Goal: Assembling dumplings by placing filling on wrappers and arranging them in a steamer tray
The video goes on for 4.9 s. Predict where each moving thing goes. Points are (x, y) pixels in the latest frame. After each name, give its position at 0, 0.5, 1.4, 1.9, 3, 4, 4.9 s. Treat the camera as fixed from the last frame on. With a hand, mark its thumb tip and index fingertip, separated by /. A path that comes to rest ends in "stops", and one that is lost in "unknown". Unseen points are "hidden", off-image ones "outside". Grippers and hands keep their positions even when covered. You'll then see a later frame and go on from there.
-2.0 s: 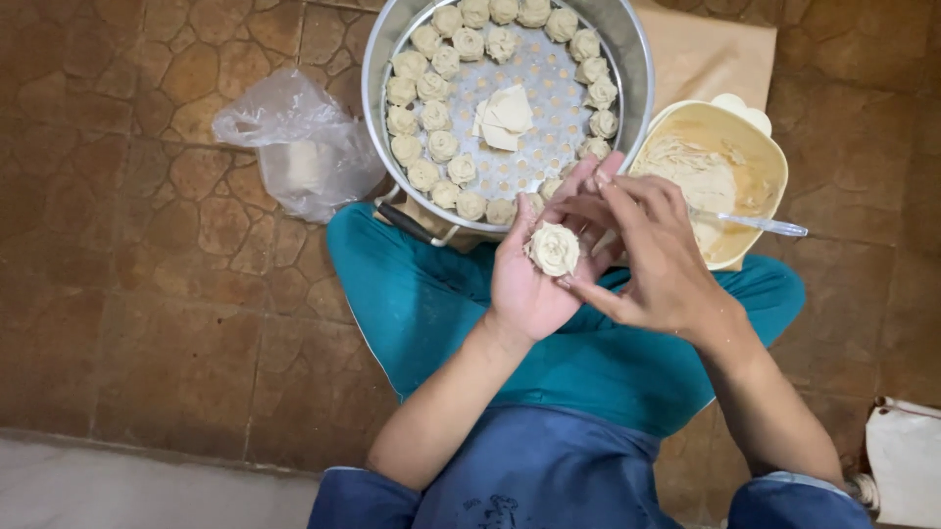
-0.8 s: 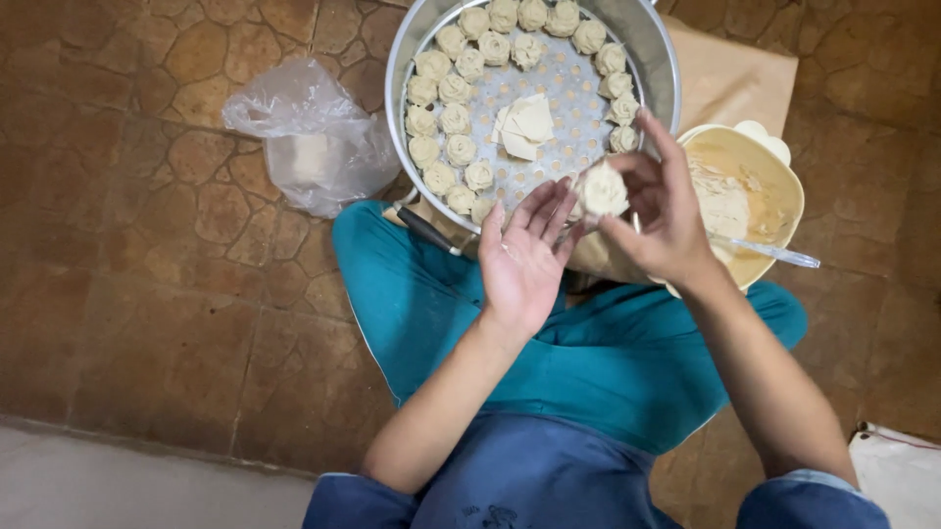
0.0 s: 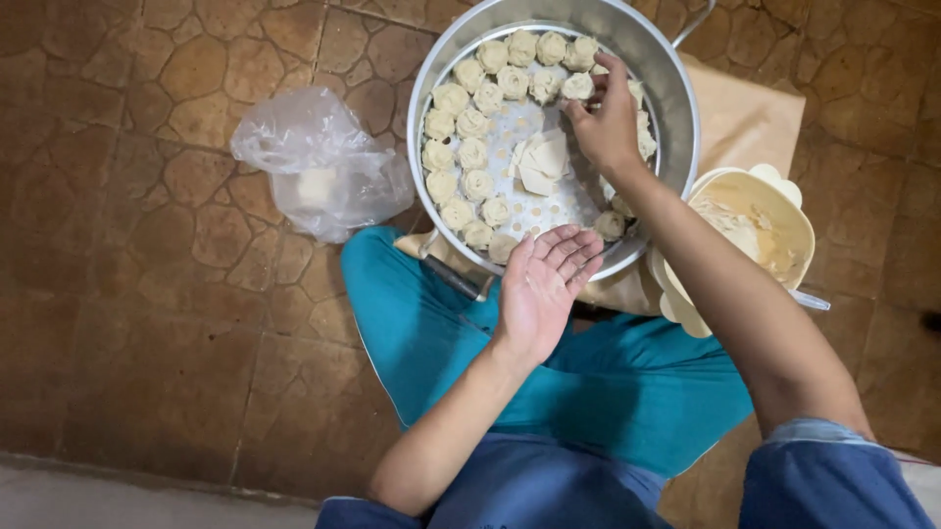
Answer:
right hand: (568, 103)/(597, 57) (566, 109)/(590, 56) (568, 148)/(581, 118) (564, 146)/(582, 113) (564, 150)/(578, 118) (553, 194)/(551, 162) (539, 194)/(538, 168)

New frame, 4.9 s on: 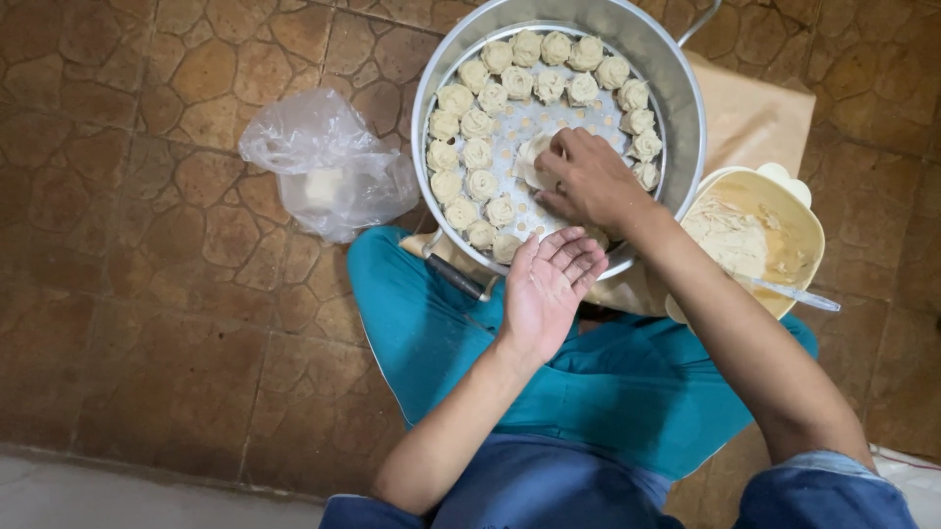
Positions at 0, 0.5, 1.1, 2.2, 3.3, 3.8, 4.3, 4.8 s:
square dumpling wrapper: (538, 159) (595, 184) (606, 299) (621, 339) (621, 328) (604, 303) (614, 281) (622, 309)
metal fork: (773, 288) (773, 288) (773, 288) (773, 288) (773, 288) (759, 288) (747, 274) (756, 251)
left hand: (534, 236)/(577, 233) (533, 234)/(577, 216) (543, 243)/(620, 208) (594, 274)/(668, 263) (610, 272)/(659, 252) (590, 245)/(637, 231) (606, 226)/(648, 214) (613, 256)/(657, 252)
right hand: (544, 194)/(544, 168) (618, 193)/(625, 184) (616, 332)/(618, 321) (643, 349)/(643, 338) (650, 369)/(665, 352) (779, 298)/(812, 275) (754, 271)/(773, 286) (761, 250)/(780, 267)

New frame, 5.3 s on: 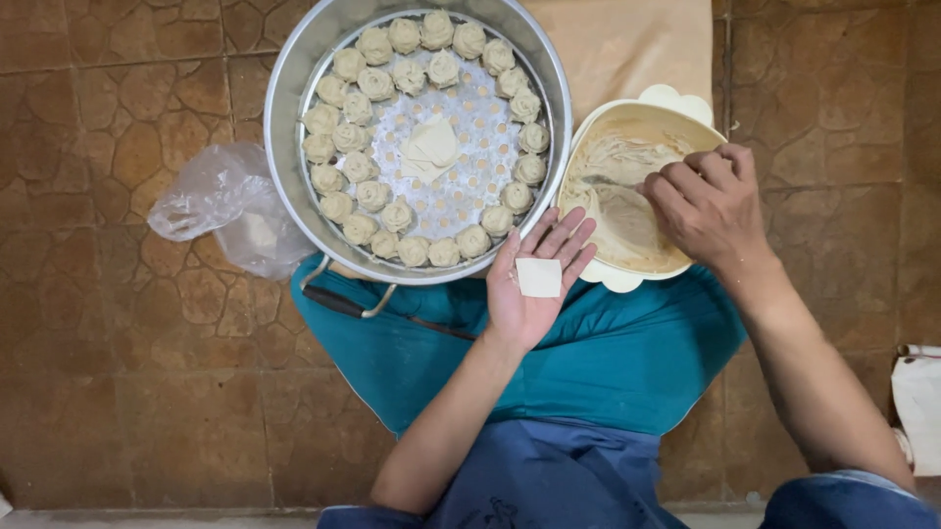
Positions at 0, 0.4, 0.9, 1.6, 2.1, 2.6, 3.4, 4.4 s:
square dumpling wrapper: (538, 278) (540, 278) (539, 276) (541, 278) (547, 269) (571, 284) (582, 277) (613, 326)
metal fork: (641, 187) (664, 166) (645, 191) (690, 191) (730, 200) (669, 276) (666, 280) (690, 289)
left hand: (514, 228)/(557, 210) (513, 227)/(559, 210) (513, 228)/(559, 209) (514, 230)/(558, 208) (511, 222)/(565, 194) (525, 217)/(616, 204) (540, 244)/(610, 230) (583, 308)/(624, 313)
right hand: (642, 186)/(656, 188) (663, 159)/(683, 166) (650, 189)/(657, 187) (692, 189)/(709, 188) (753, 207)/(771, 203) (700, 274)/(697, 263) (707, 284)/(702, 279) (718, 280)/(708, 277)

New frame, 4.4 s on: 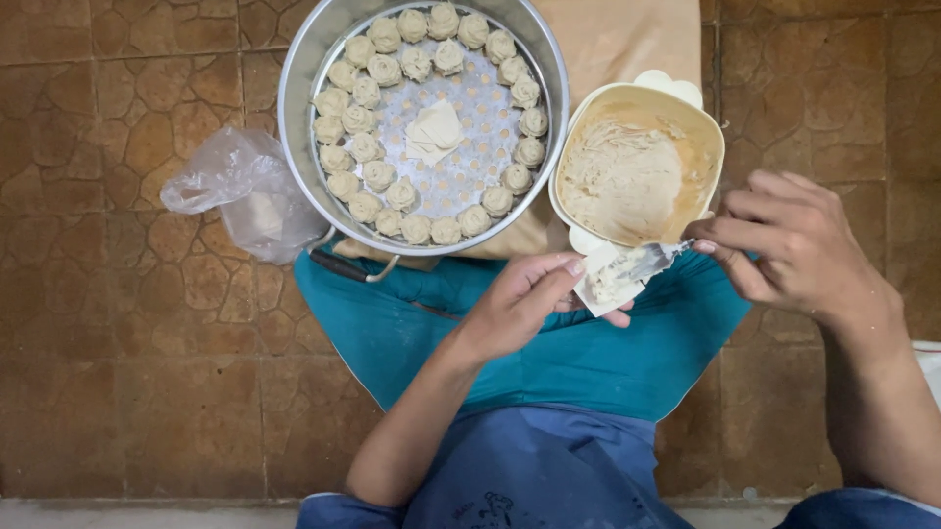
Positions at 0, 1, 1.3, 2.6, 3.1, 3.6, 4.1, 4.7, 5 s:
square dumpling wrapper: (607, 284) (606, 296) (605, 284) (594, 250) (589, 241) (567, 228) (539, 213) (519, 206) (523, 207)
metal fork: (681, 247) (676, 245) (686, 242) (709, 244) (701, 247) (736, 231) (702, 197) (647, 189) (639, 186)
left hand: (578, 265)/(617, 273) (576, 276)/(618, 288) (570, 268)/(616, 269) (559, 251)/(602, 235) (554, 241)/(593, 219) (534, 224)/(573, 196) (485, 210)/(548, 177) (478, 200)/(528, 174) (482, 201)/(530, 173)
right hand: (707, 243)/(698, 239) (705, 238)/(695, 228) (720, 236)/(735, 230) (759, 239)/(760, 223) (732, 246)/(734, 235) (752, 229)/(762, 233) (722, 199)/(750, 221) (661, 185)/(679, 203) (651, 182)/(670, 188)

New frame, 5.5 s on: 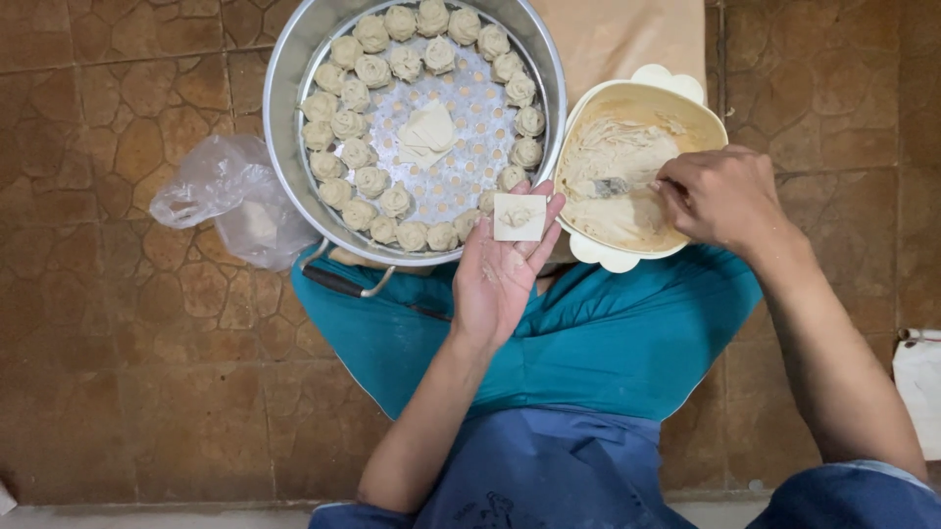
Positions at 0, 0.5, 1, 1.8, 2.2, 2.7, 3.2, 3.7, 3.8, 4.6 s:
square dumpling wrapper: (519, 217) (524, 222) (552, 225) (602, 298) (602, 310) (599, 312) (596, 302) (591, 283) (591, 283) (591, 270)
metal fork: (647, 187) (669, 178) (730, 192) (700, 267) (690, 268) (689, 262) (699, 257) (723, 266) (726, 267) (705, 269)
left hand: (483, 213)/(524, 182) (492, 219)/(528, 186) (514, 212)/(556, 190) (554, 232)/(635, 263) (558, 245)/(638, 275) (572, 283)/(625, 278) (559, 283)/(607, 274) (546, 282)/(588, 263) (544, 281)/(587, 263) (555, 281)/(592, 254)
right hand: (660, 184)/(669, 186) (682, 180)/(687, 178) (766, 196)/(771, 194) (760, 270)/(741, 258) (744, 264)/(720, 257) (738, 251)/(707, 244) (743, 247)/(718, 239) (781, 261)/(750, 250) (786, 265)/(755, 252) (782, 268)/(755, 256)

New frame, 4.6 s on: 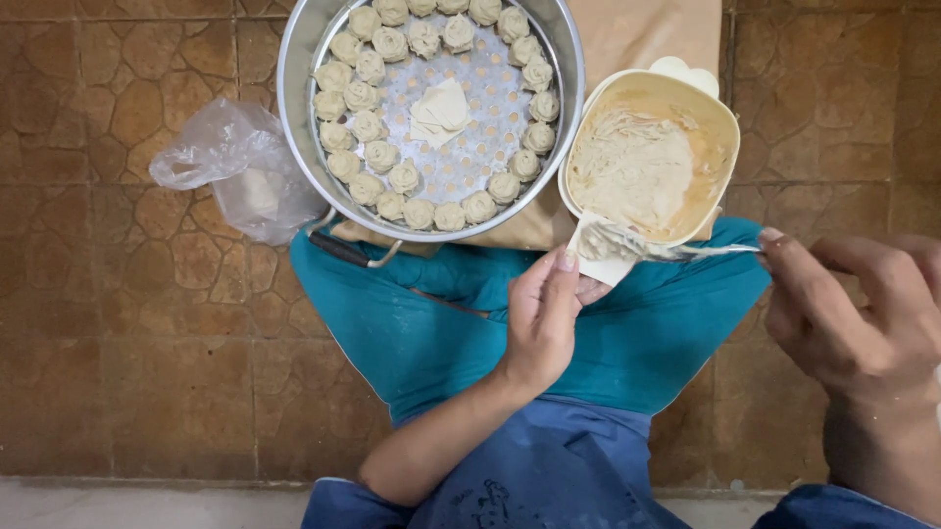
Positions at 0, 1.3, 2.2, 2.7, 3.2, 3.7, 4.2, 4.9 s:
square dumpling wrapper: (603, 248) (589, 243) (583, 239) (585, 240) (592, 242) (594, 240) (589, 233) (591, 231)
metal fork: (716, 251) (731, 259) (712, 250) (711, 247) (696, 241) stops
left hand: (567, 256)/(604, 233) (555, 255)/(604, 237) (556, 261)/(599, 218) (559, 259)/(595, 228) (551, 233)/(590, 222) (560, 237)/(586, 228) (556, 245)/(589, 210) (552, 252)/(595, 220)
right hand: (792, 253)/(768, 238) (803, 281)/(765, 247) (783, 267)/(747, 251) (774, 261)/(742, 245) (767, 245)/(732, 238) (763, 244)/(734, 233) (764, 255)/(736, 234) (769, 252)/(737, 231)

